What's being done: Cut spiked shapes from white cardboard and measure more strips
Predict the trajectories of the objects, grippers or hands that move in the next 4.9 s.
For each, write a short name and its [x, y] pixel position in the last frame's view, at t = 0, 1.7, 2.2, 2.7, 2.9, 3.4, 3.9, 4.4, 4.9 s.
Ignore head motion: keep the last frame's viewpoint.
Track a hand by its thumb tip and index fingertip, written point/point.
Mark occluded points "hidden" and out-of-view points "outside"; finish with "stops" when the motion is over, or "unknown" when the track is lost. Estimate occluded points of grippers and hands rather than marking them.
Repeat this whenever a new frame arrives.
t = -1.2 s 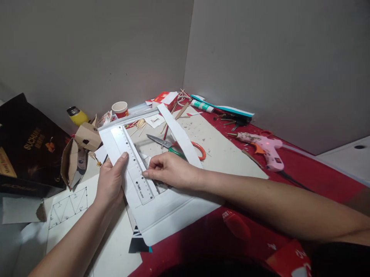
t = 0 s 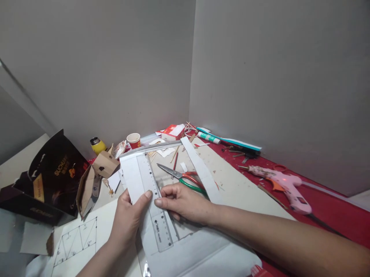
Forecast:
white cardboard sheet with rectangular hole: [186, 242] [128, 195] [134, 207] [143, 227] [177, 231] [200, 248] [195, 241] [204, 228] [205, 227]
clear plastic ruler: [153, 202] [81, 169] [89, 176] [99, 185] [136, 193] [161, 202] [168, 198] [171, 185] [172, 186]
scissors with green and orange handles: [182, 178] [185, 184] [188, 177] [230, 154] [230, 162] [175, 176] [171, 171] [175, 162] [175, 165]
brown cardboard boat-shaped model: [88, 192] [88, 192] [88, 192] [88, 192] [88, 192] [88, 192] [88, 192] [88, 192] [88, 183]
left hand: [151, 191]/[150, 189] [76, 164]/[71, 162] unknown
right hand: [154, 203]/[166, 209] [204, 193]/[201, 188] [206, 187]/[202, 182] [208, 170]/[214, 163] [202, 178]/[213, 176] [165, 193]/[170, 181] [160, 193]/[170, 179] [165, 180]/[174, 170] [164, 179]/[176, 173]

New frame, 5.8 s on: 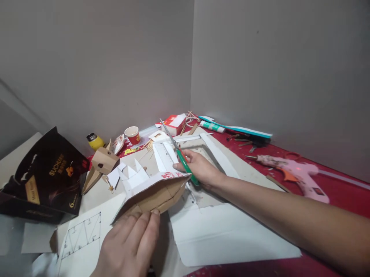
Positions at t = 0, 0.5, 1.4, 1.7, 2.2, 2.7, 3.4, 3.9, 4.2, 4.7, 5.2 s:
white cardboard sheet with rectangular hole: [213, 215] [211, 215] [214, 238] [217, 237] [219, 238] [218, 239] [217, 241] [216, 242] [214, 240] [192, 230] [193, 231]
clear plastic ruler: [176, 162] [178, 174] [168, 193] [167, 198] [167, 196] [166, 194] [167, 198] [167, 200] [165, 197] [148, 186] [151, 186]
scissors with green and orange handles: [178, 152] [179, 152] [176, 167] [179, 160] [177, 161] [171, 167] [173, 169] [173, 169] [173, 167] [179, 161] [168, 172]
brown cardboard boat-shaped model: [153, 195] [136, 185] [97, 192] stops
left hand: [143, 235]/[157, 215] [127, 218]/[139, 201] [154, 163]/[159, 165] [155, 165]/[158, 162] [154, 167]/[152, 164] [152, 167]/[151, 165] [154, 169]/[154, 165] [154, 171]/[155, 165] [152, 170]/[153, 164] [140, 162]/[140, 160] [144, 164]/[143, 162]
right hand: [172, 167]/[178, 159] [173, 168]/[179, 160] [165, 186]/[172, 171] [165, 180]/[175, 170] [167, 183]/[175, 172] [166, 191]/[172, 176] [162, 195]/[169, 177] [164, 194]/[169, 177] [163, 189]/[170, 177] [164, 180]/[174, 175] [163, 199]/[167, 180]

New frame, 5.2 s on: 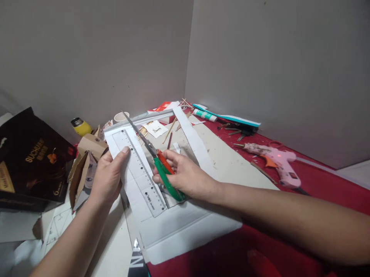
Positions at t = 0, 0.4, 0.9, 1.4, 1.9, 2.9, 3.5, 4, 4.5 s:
white cardboard sheet with rectangular hole: [179, 213] [181, 213] [181, 210] [182, 212] [181, 219] [185, 217] [183, 217] [183, 219] [199, 183]
clear plastic ruler: [139, 172] [146, 170] [144, 166] [145, 169] [144, 178] [145, 175] [143, 172] [147, 174] [169, 135]
scissors with green and orange handles: [157, 158] [161, 159] [163, 153] [162, 156] [159, 162] [161, 159] [160, 163] [162, 162] [184, 120]
left hand: [131, 149]/[131, 148] [145, 156]/[146, 154] [152, 164]/[153, 158] [152, 165]/[151, 159] [140, 154]/[141, 154] [142, 154]/[140, 152] [140, 152]/[140, 152] [143, 155]/[144, 154] [129, 151]/[131, 156]
right hand: [151, 184]/[156, 166] [150, 185]/[158, 166] [153, 178]/[161, 164] [152, 179]/[157, 163] [150, 188]/[151, 167] [153, 184]/[160, 170] [154, 186]/[157, 171] [151, 186]/[155, 168] [169, 143]/[186, 135]

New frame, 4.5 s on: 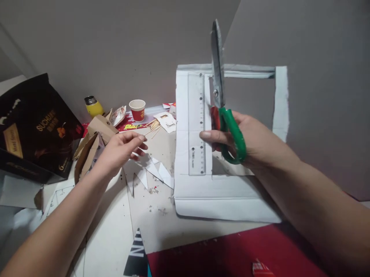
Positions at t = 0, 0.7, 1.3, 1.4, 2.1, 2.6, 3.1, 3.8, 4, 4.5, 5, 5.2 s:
white cardboard sheet with rectangular hole: [225, 183] [220, 177] [219, 178] [218, 180] [214, 185] [216, 183] [219, 183] [223, 181] [220, 182] [217, 185] stops
clear plastic ruler: [197, 125] [190, 140] [189, 143] [189, 145] [184, 149] [185, 148] [185, 149] [141, 158] [130, 181] [135, 185] [137, 181] [139, 179]
scissors with green and orange handles: [223, 110] [200, 124] [197, 127] [197, 129] [192, 133] [191, 133] [190, 134] [189, 131] [186, 133] [181, 138] [177, 141] [177, 141]
white spiked cardboard cutout: [145, 168] [145, 168] [139, 162] [141, 163] [141, 163] [145, 168] [145, 175] stops
left hand: [146, 136]/[146, 142] [122, 147]/[117, 148] [125, 152]/[126, 142] [126, 151]/[126, 141] [128, 152]/[128, 138] [134, 153]/[130, 145] [150, 142]/[140, 146] [142, 131]/[141, 132] [140, 155]/[135, 156] [142, 161]/[136, 160] [146, 161]/[139, 156] [148, 161]/[140, 154]
right hand: [197, 134]/[217, 129] [190, 144]/[199, 134] [188, 148]/[199, 138] [188, 149]/[200, 140] [183, 154]/[195, 144] [185, 154]/[196, 143] [183, 152]/[192, 143] [185, 147]/[195, 141] [185, 149]/[192, 143] [184, 149]/[188, 147] [183, 150]/[184, 149] [183, 151]/[182, 148]

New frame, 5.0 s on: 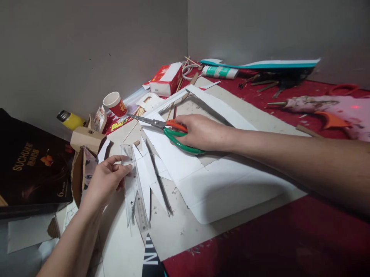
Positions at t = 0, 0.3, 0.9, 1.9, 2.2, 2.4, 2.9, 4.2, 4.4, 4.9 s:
clear plastic ruler: [133, 189] [133, 187] [132, 192] [135, 204] [135, 203] [135, 202] [138, 198] [138, 197] [137, 198] [135, 187]
white spiked cardboard cutout: [143, 175] [143, 175] [143, 175] [150, 188] [150, 187] [150, 186] [150, 184] [150, 185] [150, 186] [145, 183]
left hand: [135, 165]/[128, 160] [136, 164]/[128, 158] [126, 164]/[125, 157] [130, 170]/[123, 156] [131, 170]/[124, 155] [132, 170]/[123, 155] [135, 170]/[125, 154] [134, 170]/[126, 157] [135, 171]/[125, 158] [122, 163]/[112, 151]
right hand: [173, 136]/[174, 135] [173, 138]/[172, 134] [171, 133]/[173, 127] [146, 157]/[136, 148] [146, 156]/[136, 148] [147, 155]/[136, 148] [148, 154]/[138, 149] [147, 155]/[138, 152] [148, 155]/[138, 152] [138, 152]/[132, 144]

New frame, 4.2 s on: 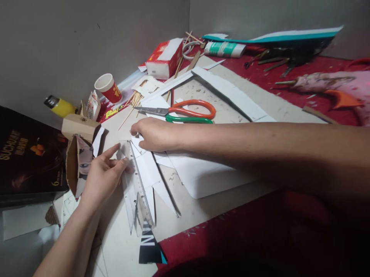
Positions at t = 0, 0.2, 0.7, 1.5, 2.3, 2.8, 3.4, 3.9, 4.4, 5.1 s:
clear plastic ruler: [134, 185] [133, 185] [129, 176] [121, 171] [162, 130] [109, 149] [128, 172] [172, 140] stops
scissors with green and orange handles: [170, 112] [170, 112] [170, 112] [166, 112] [216, 69] [212, 96] [221, 101] stops
white spiked cardboard cutout: [146, 172] [146, 173] [141, 171] [137, 171] [137, 171] [137, 171] [137, 171] [137, 171] [140, 173] [136, 186]
left hand: [129, 158]/[120, 145] [130, 159]/[120, 146] [115, 150]/[105, 139] [115, 136]/[109, 148] [152, 106]/[151, 110] [102, 113]/[98, 114] [110, 132]/[106, 135] [101, 149]/[98, 161] [119, 155]/[118, 154] [110, 151]/[117, 145]
right hand: [142, 142]/[133, 139] [143, 142]/[133, 140] [133, 139]/[126, 131] [187, 121]/[184, 114] [209, 105]/[215, 95] [223, 106]/[230, 97] [217, 113]/[214, 107] [165, 132]/[158, 117] [137, 146]/[137, 145] [124, 154]/[113, 153]

